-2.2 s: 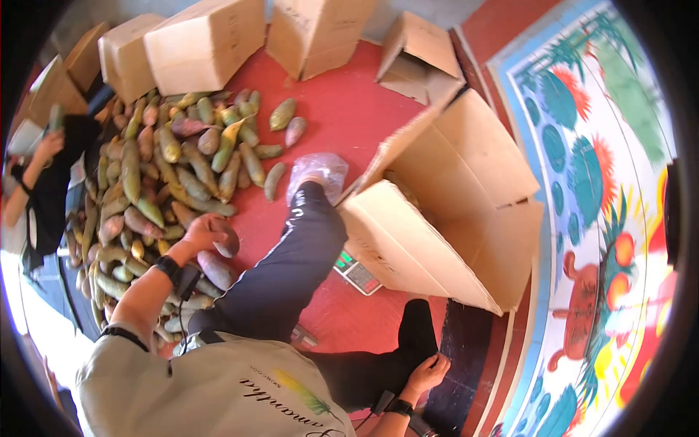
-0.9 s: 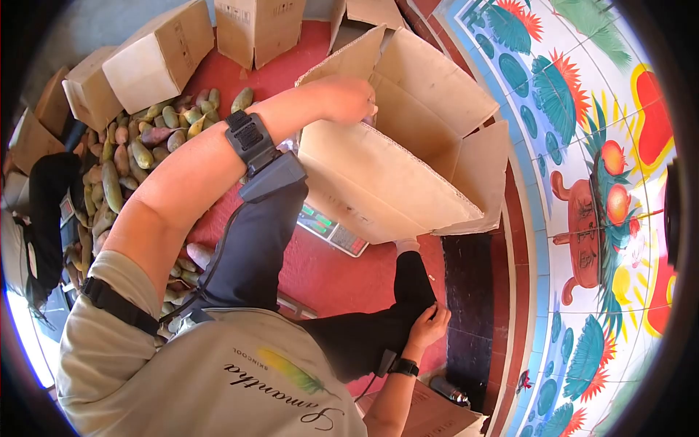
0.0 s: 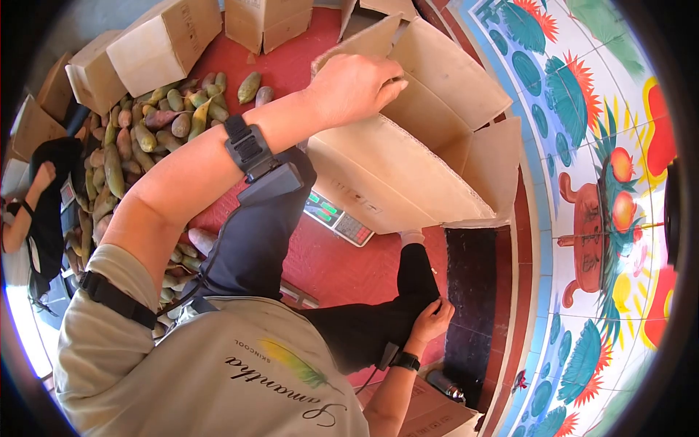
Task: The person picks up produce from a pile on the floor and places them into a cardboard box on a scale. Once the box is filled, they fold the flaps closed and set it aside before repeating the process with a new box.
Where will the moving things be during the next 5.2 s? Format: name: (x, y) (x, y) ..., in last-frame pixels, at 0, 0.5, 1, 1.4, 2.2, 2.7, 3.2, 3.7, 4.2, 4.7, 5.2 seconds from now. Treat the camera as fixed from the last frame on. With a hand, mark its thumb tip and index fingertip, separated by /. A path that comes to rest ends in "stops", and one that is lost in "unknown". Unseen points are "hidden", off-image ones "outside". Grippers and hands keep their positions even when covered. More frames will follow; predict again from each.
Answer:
green radish with dry stalk: hidden hidden hidden hidden hidden (176, 206) (205, 100) (305, 6) (375, 121) hidden hidden
left hand: (397, 87)/(390, 79) (269, 106)/(277, 92) (183, 222)/(184, 221) (176, 273)/(175, 265) (164, 279)/(165, 270) (182, 213)/(170, 201) (191, 105)/(194, 91) (313, 25)/outside (377, 127)/(383, 108) (226, 149)/(229, 141) (149, 256)/(146, 251)

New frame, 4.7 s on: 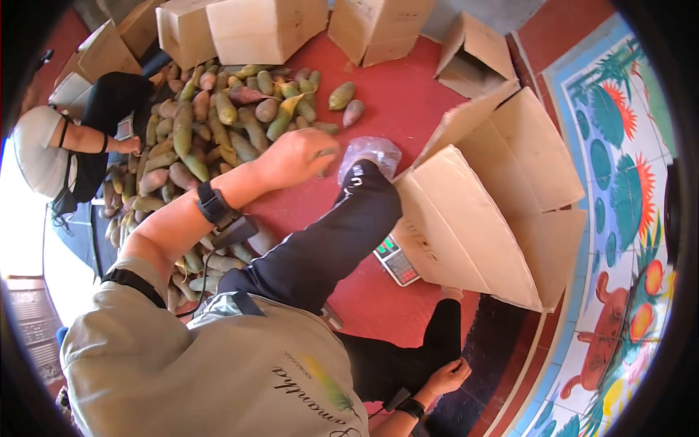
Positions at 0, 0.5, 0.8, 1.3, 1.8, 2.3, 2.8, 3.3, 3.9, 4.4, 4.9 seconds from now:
long green radish: hidden (204, 234) (204, 234) (204, 234) (204, 234) (247, 250) (265, 208) (275, 151) (442, 97) (504, 191) hidden
left hand: (326, 160)/(332, 152) (192, 224)/(191, 217) (187, 230)/(189, 222) (191, 237)/(192, 232) (194, 252)/(194, 239) (241, 256)/(242, 242) (257, 224)/(250, 209) (260, 160)/(255, 160) (371, 96)/(374, 79) (485, 154)/(498, 129) (468, 148)/(470, 136)

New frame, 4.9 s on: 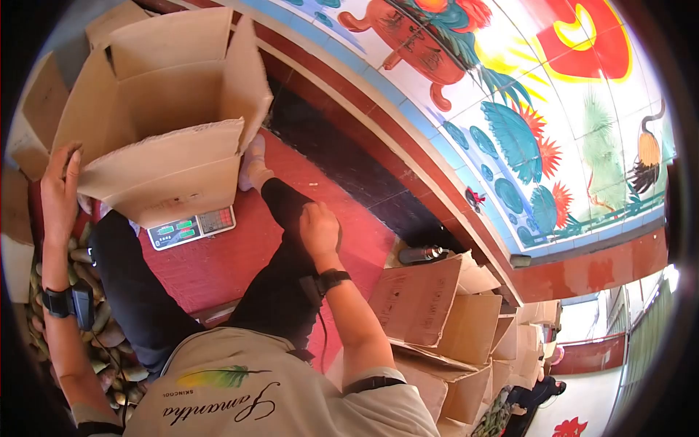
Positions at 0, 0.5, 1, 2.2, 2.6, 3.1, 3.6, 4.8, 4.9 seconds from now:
left hand: (71, 156)/(72, 144) (68, 303)/(63, 289) (115, 387)/(112, 391) outside (69, 317)/(64, 309) (135, 375)/(132, 371) (171, 392)/(167, 386) (148, 402)/(144, 406) (147, 398)/(147, 400)

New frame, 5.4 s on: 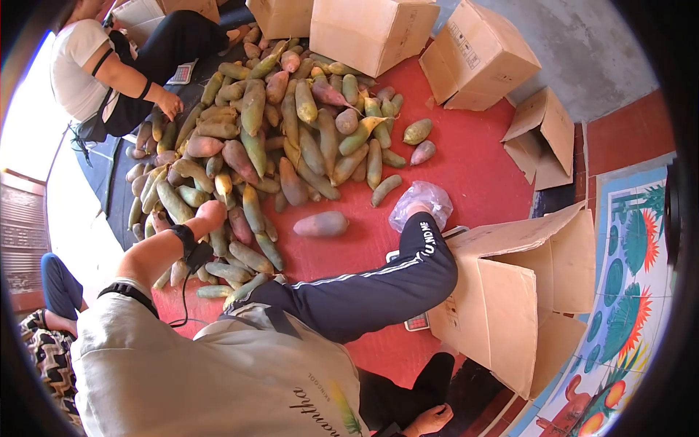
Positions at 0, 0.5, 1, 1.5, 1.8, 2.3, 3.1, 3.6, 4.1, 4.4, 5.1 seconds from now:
green radish with yellow end: (224, 186) (263, 233) (296, 209) (394, 202) (584, 225) (544, 336) hidden hidden hidden hidden hidden
left hand: (220, 221)/(219, 219) (257, 246)/(263, 245) (277, 211)/(277, 215) (392, 166)/(387, 183) (641, 208)/(624, 227) (569, 326)/(559, 326) (305, 177)/(302, 178) (246, 212)/(248, 201) (260, 181)/(247, 173) (264, 169)/(259, 176) (256, 182)/(248, 187)

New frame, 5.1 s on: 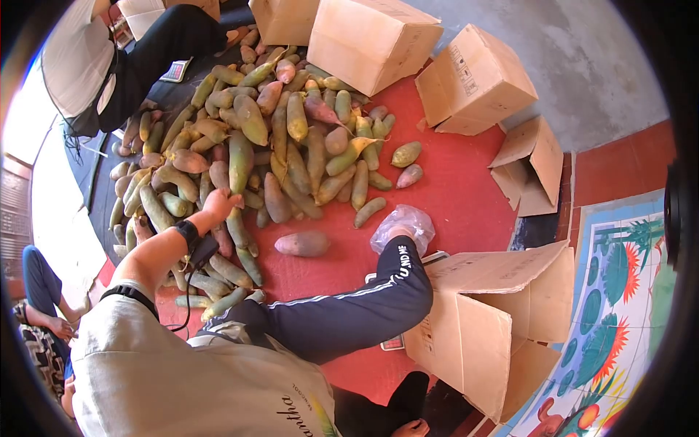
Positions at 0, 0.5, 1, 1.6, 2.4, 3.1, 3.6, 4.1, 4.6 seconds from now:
large tapered green radish: (240, 162) (285, 196) (293, 202) stops
reddish radish: (220, 176) (220, 176) (220, 176) (250, 236) (542, 334) hidden hidden hidden hidden
left hand: (240, 197)/(232, 201) (252, 216)/(251, 200) (220, 198)/(220, 168) (236, 241)/(225, 216) (520, 327)/(551, 292) (424, 246)/(433, 232) (228, 239)/(232, 231) (236, 247)/(240, 240) (266, 247)/(271, 229)

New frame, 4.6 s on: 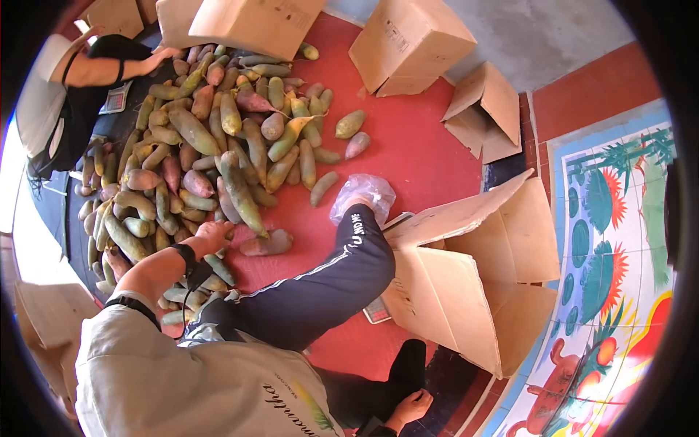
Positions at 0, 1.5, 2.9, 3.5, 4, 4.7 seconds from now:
plump dark green radish: (222, 234) (495, 277) hidden hidden hidden hidden
thick olive-green radish: (194, 131) (194, 131) (194, 131) (194, 131) (194, 131) (249, 179)
left hand: (227, 245)/(228, 227) (489, 271)/(503, 250) (255, 206)/(254, 204) (231, 229)/(230, 215) (234, 167)/(231, 141) (246, 218)/(247, 198)

